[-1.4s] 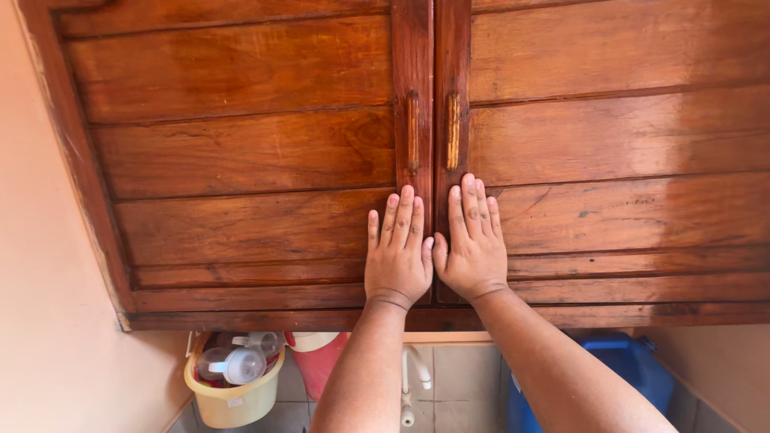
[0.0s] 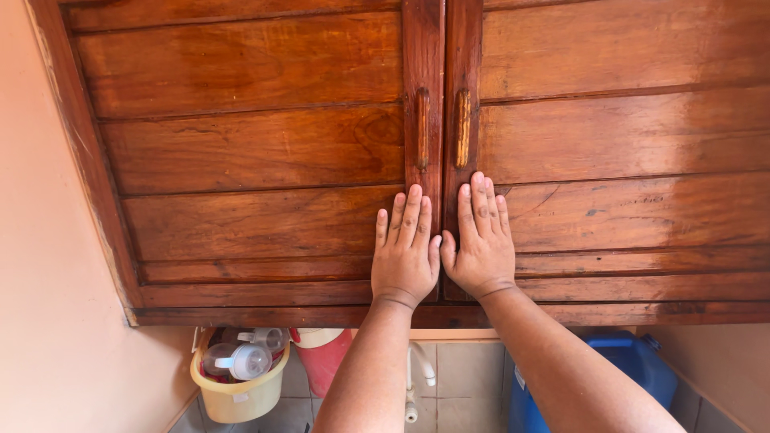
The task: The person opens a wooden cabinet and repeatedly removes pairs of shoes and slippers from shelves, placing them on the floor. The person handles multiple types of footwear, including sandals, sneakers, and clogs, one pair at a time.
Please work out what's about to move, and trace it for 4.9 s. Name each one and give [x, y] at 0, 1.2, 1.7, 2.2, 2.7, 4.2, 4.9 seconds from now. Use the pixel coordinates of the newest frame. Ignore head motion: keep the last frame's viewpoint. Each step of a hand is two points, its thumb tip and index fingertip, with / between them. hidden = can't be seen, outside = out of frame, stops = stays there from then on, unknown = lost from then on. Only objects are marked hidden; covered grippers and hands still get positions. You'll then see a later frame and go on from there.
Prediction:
wooden cabinet door: [262, 144] [255, 130] [254, 142] [122, 122] outside [14, 164] [14, 164]
wooden cabinet door: [614, 144] [614, 144] [614, 144] [614, 144] [614, 144] [614, 144] [680, 110]
left hand: [436, 239]/[424, 198] [429, 190]/[410, 159] [443, 210]/[394, 157] outside/[548, 246] outside [565, 299]/[469, 184] [524, 248]/[443, 149]
right hand: [448, 233]/[469, 187] [452, 166]/[473, 138] [446, 242]/[442, 203] [241, 392]/[301, 286] unknown

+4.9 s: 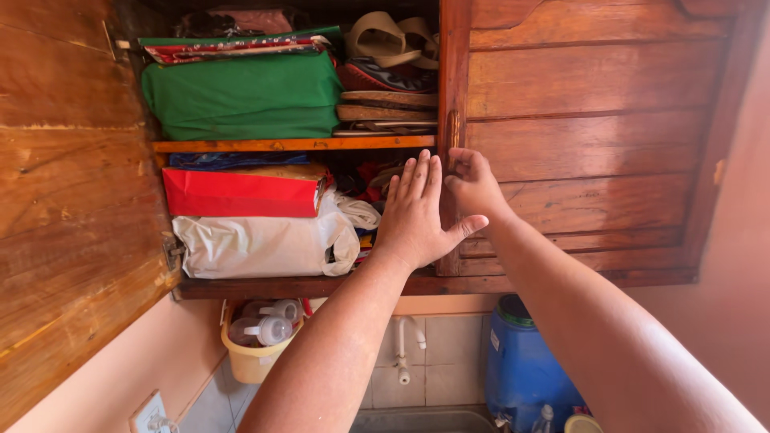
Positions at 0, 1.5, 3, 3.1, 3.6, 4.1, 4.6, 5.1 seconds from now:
wooden cabinet door: [590, 132] outside outside stops
left hand: [484, 225]/[429, 156] outside [429, 220]/[436, 142] [427, 204]/[432, 128] [445, 135]/[427, 83] [418, 83]/[414, 42] [402, 69]/[406, 49] [419, 76]/[419, 54]
right hand: [448, 176]/[454, 150] outside [477, 195]/[473, 140] [478, 180]/[471, 125] [485, 125]/[483, 77] [448, 85]/[442, 56] [441, 48]/[442, 31] [452, 54]/[450, 37]

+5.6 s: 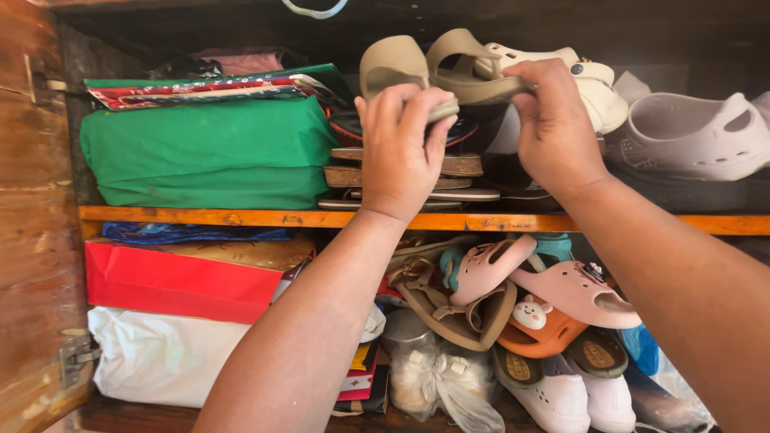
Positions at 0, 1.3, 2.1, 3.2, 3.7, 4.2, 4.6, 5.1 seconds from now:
pair of beige thong sandals: [431, 70] [572, 150] outside hidden hidden hidden hidden hidden
left hand: [453, 119]/[446, 98] [607, 262]/[661, 212] outside unknown
right hand: [520, 97]/[509, 73] [674, 228]/[670, 207] outside unknown

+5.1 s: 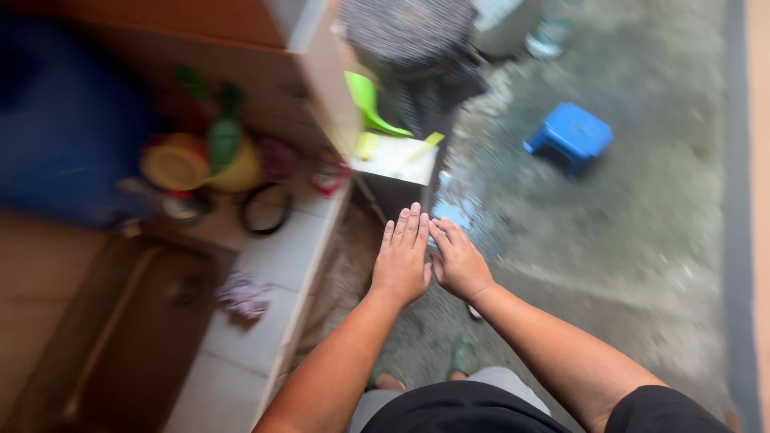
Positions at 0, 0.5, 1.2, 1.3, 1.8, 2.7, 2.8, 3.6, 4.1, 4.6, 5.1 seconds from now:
left hand: [428, 263]/[422, 215] [196, 242]/[147, 194] unknown
right hand: [434, 256]/[429, 224] [191, 233]/[149, 201] unknown

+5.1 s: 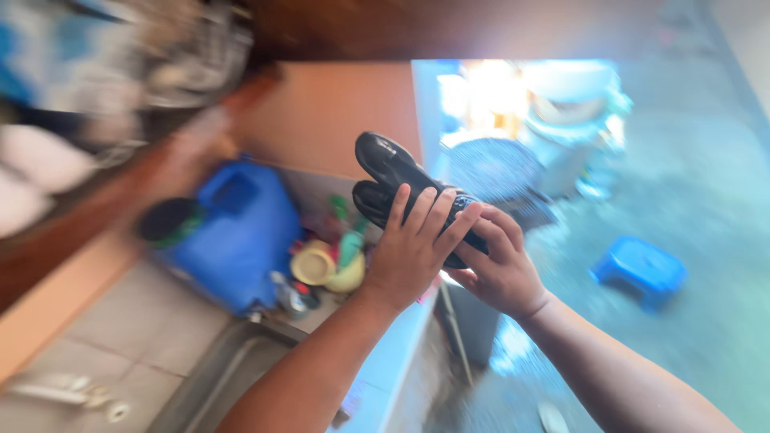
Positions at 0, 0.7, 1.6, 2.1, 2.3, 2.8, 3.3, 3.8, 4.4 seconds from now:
pair of black flip-flops with red soles: [409, 195] [598, 349] [612, 389] [612, 389] [612, 389] hidden hidden hidden hidden
left hand: [441, 246]/[471, 205] [631, 390]/[667, 368] outside/[643, 403] [576, 423]/[592, 368] [538, 382]/[549, 328] [360, 316]/[355, 271] [164, 317]/[118, 277] outside unknown
right hand: [447, 267]/[449, 237] [645, 423]/[641, 394] outside [603, 432]/[603, 411] [545, 378]/[547, 347] [365, 315]/[354, 284] [179, 310]/[128, 284] outside unknown

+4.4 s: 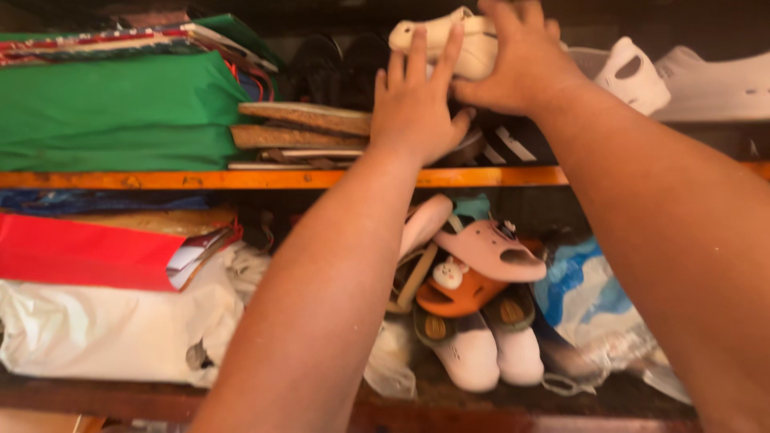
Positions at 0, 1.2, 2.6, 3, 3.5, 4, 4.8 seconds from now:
pair of cream clogs with charms: [463, 46] [461, 19] [588, 289] outside hidden hidden hidden
left hand: [467, 116]/[459, 26] [464, 109]/[438, 44] [564, 396]/[566, 336] outside unknown
right hand: [463, 94]/[487, 9] [464, 64]/[505, 9] [543, 415]/[659, 383] outside unknown

